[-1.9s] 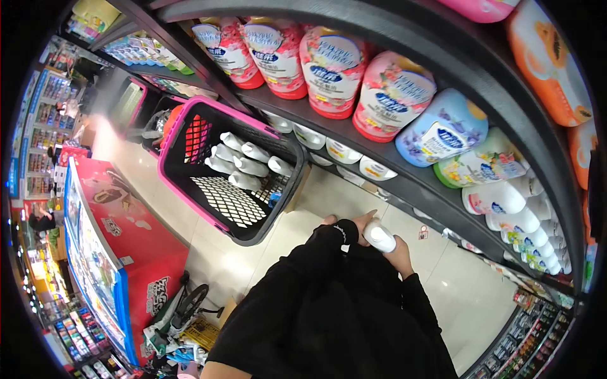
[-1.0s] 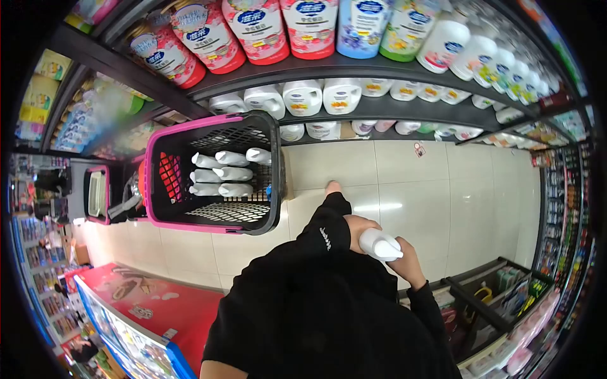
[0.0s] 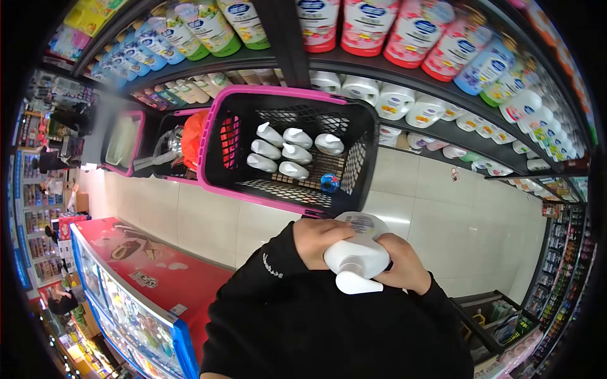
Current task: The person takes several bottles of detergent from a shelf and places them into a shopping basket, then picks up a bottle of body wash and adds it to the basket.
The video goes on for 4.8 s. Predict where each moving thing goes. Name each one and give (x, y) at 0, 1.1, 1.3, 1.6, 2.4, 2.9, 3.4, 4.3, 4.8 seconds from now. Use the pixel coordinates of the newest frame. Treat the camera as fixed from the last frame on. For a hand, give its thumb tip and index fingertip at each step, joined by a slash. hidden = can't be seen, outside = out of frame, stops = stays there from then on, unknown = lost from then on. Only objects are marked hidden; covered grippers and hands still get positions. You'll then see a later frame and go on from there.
white pump bottle: (357, 248) (323, 166) (324, 165) (323, 162) (325, 158) stops
left hand: (345, 259)/(351, 232) (318, 166)/(317, 163) (320, 162)/(318, 159) (322, 161)/(322, 159) (320, 162)/(314, 155) (318, 190)/(319, 185) (307, 207)/(312, 201) (418, 253)/(422, 240) (431, 235)/(435, 221)
right hand: (372, 269)/(373, 248) (327, 177)/(329, 164) (330, 177)/(331, 166) (330, 174)/(331, 164) (332, 170)/(335, 168) (322, 187)/(323, 183) (332, 215)/(333, 205) (443, 260)/(444, 248) (453, 252)/(454, 241)

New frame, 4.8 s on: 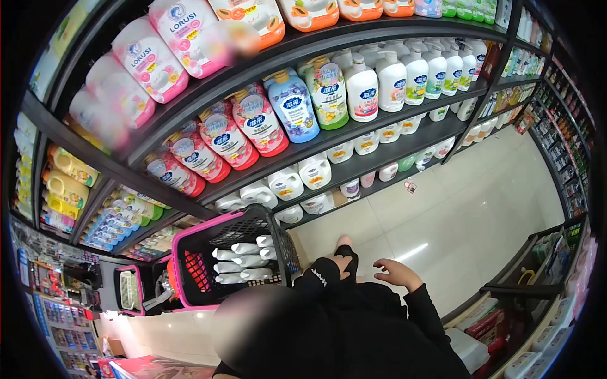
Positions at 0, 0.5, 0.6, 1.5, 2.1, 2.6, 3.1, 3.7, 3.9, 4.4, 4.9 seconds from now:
white pump bottle: (314, 171) (314, 171) (314, 171) (333, 182) (327, 177) (326, 181) (320, 201) (365, 264) (377, 284) (348, 305) (263, 305)
left hand: (348, 275)/(348, 261) (325, 228)/(324, 218) (321, 222)/(320, 214) (322, 175)/(314, 174) (315, 168)/(304, 164) (330, 193)/(319, 181) (322, 212)/(317, 193) (362, 277)/(363, 245) (371, 297)/(374, 266) (344, 319)/(343, 290) (266, 317)/(256, 292)
right hand: (376, 277)/(376, 266) (349, 217)/(349, 210) (345, 210)/(345, 203) (327, 170)/(326, 164) (315, 174)/(317, 169) (328, 185)/(331, 177) (327, 204)/(330, 197) (374, 277)/(380, 265) (385, 295)/(392, 283) (361, 316)/(364, 297) (282, 317)/(284, 301)

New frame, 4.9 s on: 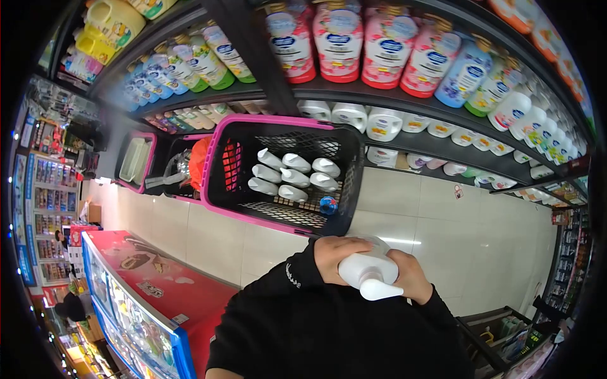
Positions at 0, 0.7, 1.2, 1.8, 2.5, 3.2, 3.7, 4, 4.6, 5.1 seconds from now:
white pump bottle: (368, 265) (294, 198) (311, 197) (320, 199) stops
left hand: (361, 279)/(371, 247) (292, 213)/(295, 191) (306, 203)/(309, 193) (319, 197)/(321, 195) (314, 195)/(311, 195) (301, 207)/(301, 206) (338, 229)/(338, 215) (405, 264)/(408, 247) (418, 256)/(417, 241) (403, 179)/(400, 166)
right hand: (376, 283)/(385, 266) (300, 218)/(309, 203) (314, 213)/(320, 200) (326, 213)/(331, 201) (330, 208)/(336, 199) (302, 218)/(303, 211) (355, 260)/(356, 249) (408, 279)/(411, 268) (430, 268)/(432, 257) (435, 207)/(433, 197)

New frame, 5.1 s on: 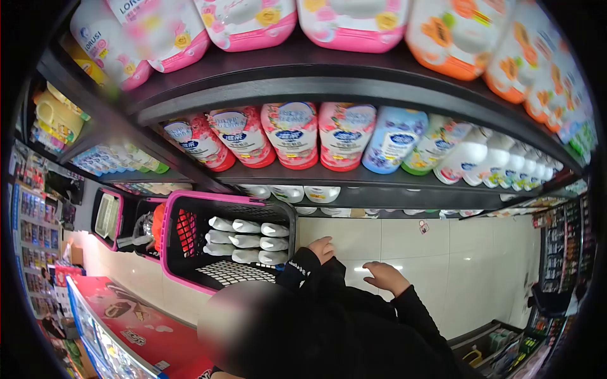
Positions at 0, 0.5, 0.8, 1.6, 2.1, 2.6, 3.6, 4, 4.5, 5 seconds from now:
white pump bottle: (322, 193) (322, 193) (321, 196) (331, 200) (339, 209) (361, 265) (329, 362) (245, 345) (210, 290) (239, 271)
left hand: (333, 253)/(331, 238) (320, 207)/(305, 190) (319, 200)/(311, 189) (325, 199)/(319, 192) (334, 221)/(331, 204) (355, 277)/(365, 256) (321, 376)/(333, 357) (241, 356)/(242, 335) (208, 302)/(207, 284) (236, 281)/(239, 266)
right hand: (366, 279)/(365, 268) (339, 221)/(343, 205) (337, 207)/(343, 195) (331, 199)/(332, 190) (347, 215)/(349, 207) (369, 274)/(368, 266) (342, 368)/(345, 360) (259, 353)/(260, 345) (222, 304)/(221, 289) (246, 283)/(247, 271)

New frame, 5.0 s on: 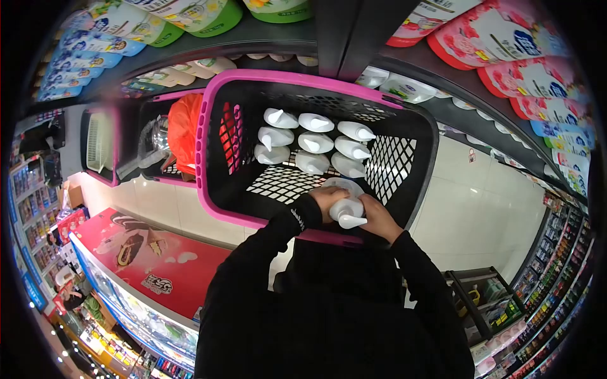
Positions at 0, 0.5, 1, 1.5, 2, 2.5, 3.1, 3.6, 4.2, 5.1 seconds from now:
white pump bottle: (345, 202) (345, 189) (344, 182) (351, 182) (349, 180) (344, 182) (350, 198) (376, 264) (460, 294) (498, 263)
left hand: (340, 217)/(348, 194) (336, 200)/(346, 186) (342, 182)/(341, 179) (347, 177)/(345, 175) (346, 180)/(346, 180) (342, 181)/(345, 176) (339, 212)/(349, 194) (350, 284)/(373, 245) (442, 308)/(455, 282) (485, 272)/(499, 249)
right hand: (356, 220)/(359, 201) (353, 204)/(356, 190) (351, 194)/(354, 179) (354, 185)/(356, 174) (348, 185)/(351, 174) (348, 194)/(352, 180) (354, 215)/(358, 198) (392, 285)/(396, 263) (466, 315)/(474, 290) (501, 278)/(505, 266)

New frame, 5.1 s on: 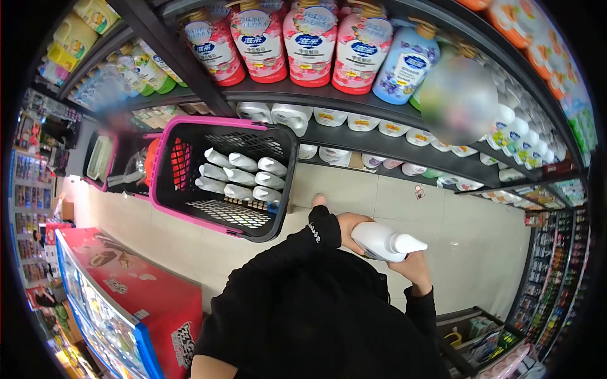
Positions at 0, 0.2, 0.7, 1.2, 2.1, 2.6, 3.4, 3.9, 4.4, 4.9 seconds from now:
white pump bottle: (381, 242) (370, 214) (347, 168) (333, 147) (322, 127) stops
left hand: (362, 253)/(377, 226) (355, 230)/(367, 204) (348, 181)/(340, 162) (340, 157)/(326, 144) (340, 140)/(325, 141) (342, 131)/(324, 134) (340, 150)/(336, 146) (334, 180)/(334, 174) (346, 203)/(348, 198) (339, 258)/(342, 253)
right hand: (389, 259)/(393, 243) (379, 231)/(381, 217) (359, 178)/(362, 169) (346, 158)/(343, 148) (329, 129)/(329, 125) (335, 126)/(334, 123) (344, 136)/(349, 129) (345, 192)/(346, 189) (356, 214)/(356, 211) (351, 279)/(352, 274)

